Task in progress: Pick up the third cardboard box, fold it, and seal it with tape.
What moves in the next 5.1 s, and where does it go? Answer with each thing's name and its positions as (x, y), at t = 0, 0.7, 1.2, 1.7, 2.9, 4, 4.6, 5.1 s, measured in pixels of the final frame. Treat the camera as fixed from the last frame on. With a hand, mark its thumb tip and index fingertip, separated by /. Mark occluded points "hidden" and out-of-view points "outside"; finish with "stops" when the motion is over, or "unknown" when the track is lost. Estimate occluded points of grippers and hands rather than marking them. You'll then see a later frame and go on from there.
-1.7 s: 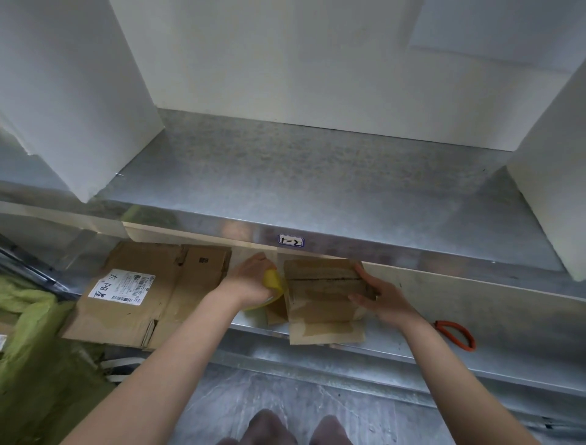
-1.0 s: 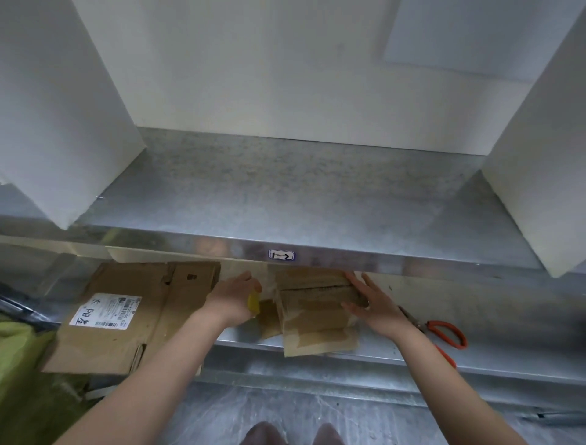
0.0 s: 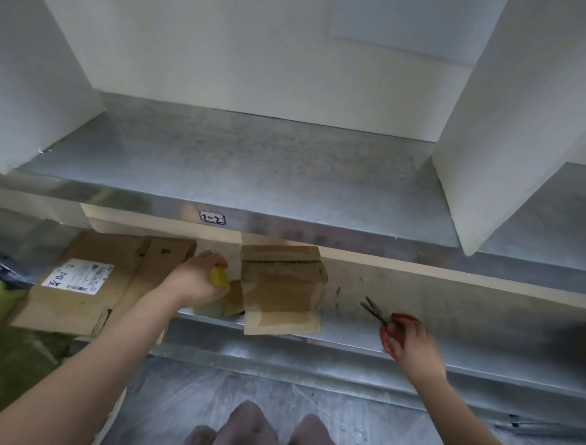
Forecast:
small cardboard box: (282, 288) (282, 288) (282, 288) (282, 288) (282, 288) (275, 289) (279, 304) (282, 304)
yellow tape roll: (218, 280) (203, 287) (203, 287) (205, 280) (205, 282) (209, 294) (203, 285) (183, 271)
red-handled scissors: (388, 325) (324, 347) (218, 329) (222, 316) (268, 326) (365, 323) stops
left hand: (227, 288)/(226, 265) (217, 289)/(218, 264) (216, 289)/(221, 264) (216, 285)/(221, 261) (216, 287)/(221, 264) (224, 295)/(222, 272) (214, 290)/(217, 269) (187, 280)/(193, 261)
right hand: (390, 335)/(401, 320) (314, 361)/(336, 350) (204, 324)/(228, 331) (213, 304)/(228, 319) (251, 339)/(274, 323) (297, 270)/(308, 252) (284, 304)/(306, 277) (283, 303)/(306, 277)

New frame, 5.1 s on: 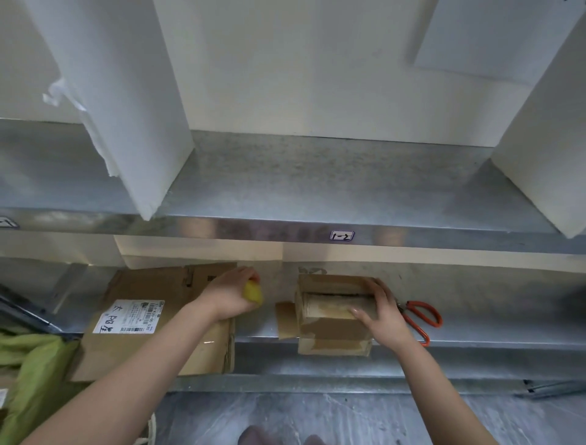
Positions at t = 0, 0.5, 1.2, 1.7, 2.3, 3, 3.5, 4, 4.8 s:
small cardboard box: (335, 312) (365, 305) (344, 309) stops
yellow tape roll: (252, 294) (264, 294) (246, 302) (236, 301) (216, 290) (220, 300) stops
left hand: (259, 301)/(259, 283) (272, 306)/(269, 281) (255, 319)/(255, 283) (243, 331)/(243, 297) (236, 314)/(233, 281) (237, 323)/(241, 295) (240, 324)/(241, 295) (238, 322)/(238, 293) (245, 334)/(245, 299)
right hand: (351, 309)/(365, 281) (306, 305)/(307, 283) (261, 297)/(263, 299) (265, 300)/(267, 302) (264, 306)/(263, 309) (264, 309)/(268, 312) (270, 315)/(271, 304) (264, 318)/(274, 304) (259, 311)/(252, 287)

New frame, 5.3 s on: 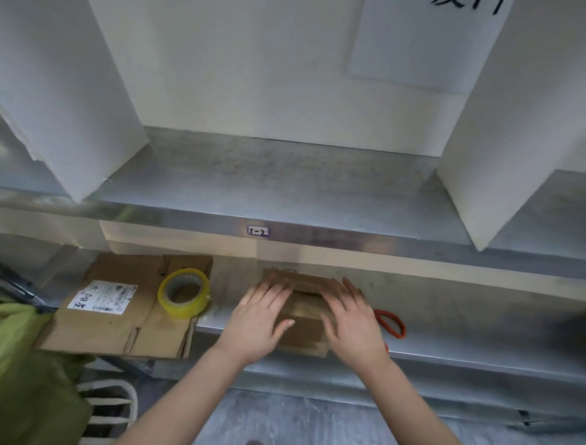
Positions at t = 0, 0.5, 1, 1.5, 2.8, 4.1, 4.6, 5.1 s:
small cardboard box: (302, 309) (296, 310) (300, 308) (299, 308) (309, 297) (262, 277) (262, 277) (297, 297)
left hand: (292, 324)/(289, 290) (273, 313)/(260, 283) (279, 301)/(272, 278) (279, 302)/(285, 282) (295, 324)/(291, 296) (185, 313)/(192, 287) (256, 309)/(262, 278) (293, 321)/(296, 290)
right hand: (324, 316)/(322, 291) (324, 316)/(330, 292) (321, 310)/(331, 285) (318, 309)/(326, 284) (315, 325)/(321, 295) (217, 311)/(227, 287) (271, 309)/(278, 285) (311, 313)/(323, 289)

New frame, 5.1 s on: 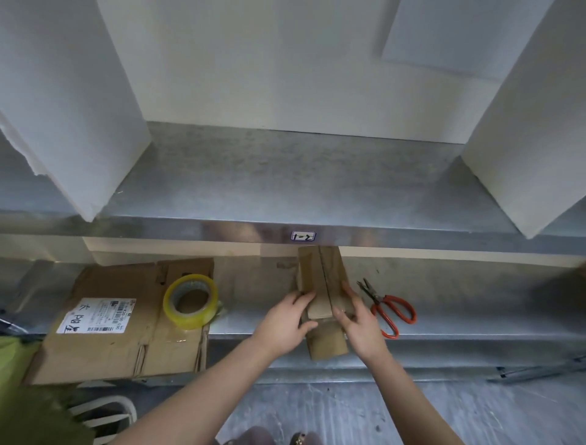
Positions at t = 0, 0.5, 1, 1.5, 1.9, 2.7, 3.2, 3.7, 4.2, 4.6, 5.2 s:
small cardboard box: (325, 295) (325, 293) (318, 286) stops
yellow tape roll: (191, 301) (191, 301) (191, 301) (190, 298) (192, 299) (207, 303) (279, 319) (300, 321) (279, 308) (268, 308) (271, 322)
left hand: (316, 319)/(314, 286) (311, 306)/(310, 276) (267, 311)/(266, 277) (196, 324)/(200, 292) (195, 325)/(199, 299) (206, 302)/(211, 283) (285, 333)/(280, 301) (308, 339)/(300, 306) (289, 329)/(279, 294) (280, 325)/(268, 295) (288, 321)/(278, 288)
right hand: (333, 308)/(341, 283) (333, 298)/(339, 275) (285, 305)/(284, 280) (222, 320)/(229, 290) (223, 303)/(228, 310) (243, 299)/(244, 304) (309, 317)/(305, 312) (340, 307)/(345, 311) (344, 286)/(348, 292) (347, 300)/(358, 313) (346, 292)/(353, 301)

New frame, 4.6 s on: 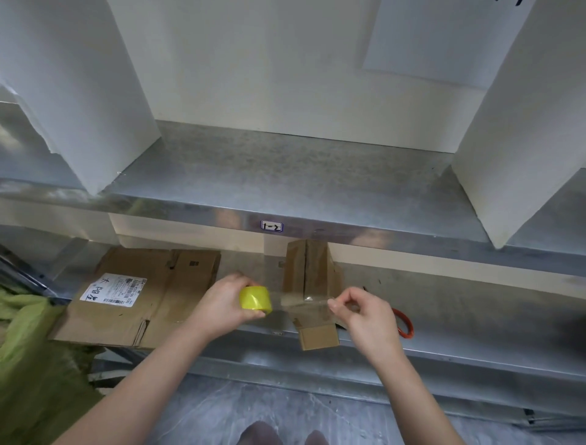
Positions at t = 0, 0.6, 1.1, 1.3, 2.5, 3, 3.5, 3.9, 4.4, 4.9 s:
yellow tape roll: (255, 299) (259, 313) (281, 301) (284, 301) (274, 297) (275, 295) (278, 299) (281, 297) (265, 304) (243, 294)
left hand: (263, 316)/(258, 287) (275, 315)/(270, 283) (291, 307)/(303, 273) (291, 305)/(305, 278) (282, 307)/(283, 282) (283, 306)/(281, 279) (287, 310)/(285, 278) (291, 308)/(290, 274) (281, 309)/(276, 279) (265, 301)/(265, 279)
right hand: (327, 299)/(335, 312) (336, 295)/(342, 304) (341, 296)/(343, 305) (341, 296)/(345, 305) (323, 297)/(327, 273) (325, 300)/(337, 276) (326, 310)/(331, 293) (324, 290)/(337, 275) (321, 294)/(323, 273) (322, 293)/(322, 273)

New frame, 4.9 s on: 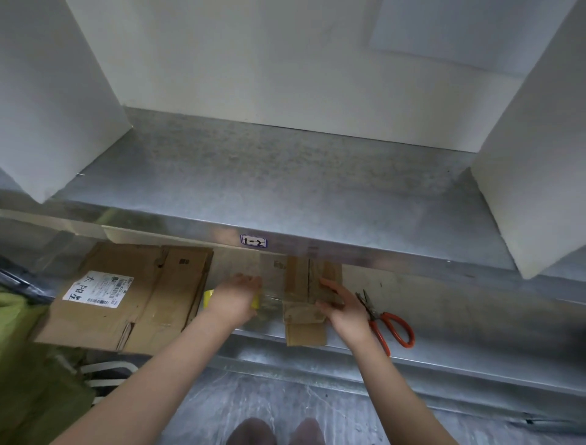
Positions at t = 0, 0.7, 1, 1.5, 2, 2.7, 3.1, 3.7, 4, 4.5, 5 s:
yellow tape roll: (233, 300) (247, 305) (253, 305) (248, 306) (240, 305) (234, 310) (234, 304) (237, 304) (234, 304) (240, 309) (237, 314)
red-handled scissors: (385, 325) (385, 325) (385, 325) (379, 326) (379, 325) (263, 376) (257, 358) (261, 356) (273, 354) (381, 339) (370, 327)
left hand: (256, 307)/(257, 282) (259, 317)/(258, 295) (262, 319)/(259, 297) (257, 318)/(255, 297) (250, 317)/(245, 298) (243, 320)/(242, 299) (241, 316)/(242, 295) (242, 317)/(243, 296) (240, 316)/(240, 297) (249, 321)/(245, 300) (248, 325)/(243, 306)
right hand: (318, 300)/(319, 279) (317, 300)/(319, 277) (322, 302)/(326, 276) (381, 340)/(390, 321) (397, 345)/(397, 329) (249, 370)/(265, 375) (253, 347)/(258, 355) (255, 346)/(266, 358) (260, 363)/(288, 347) (373, 352)/(388, 333) (370, 345)/(376, 322)

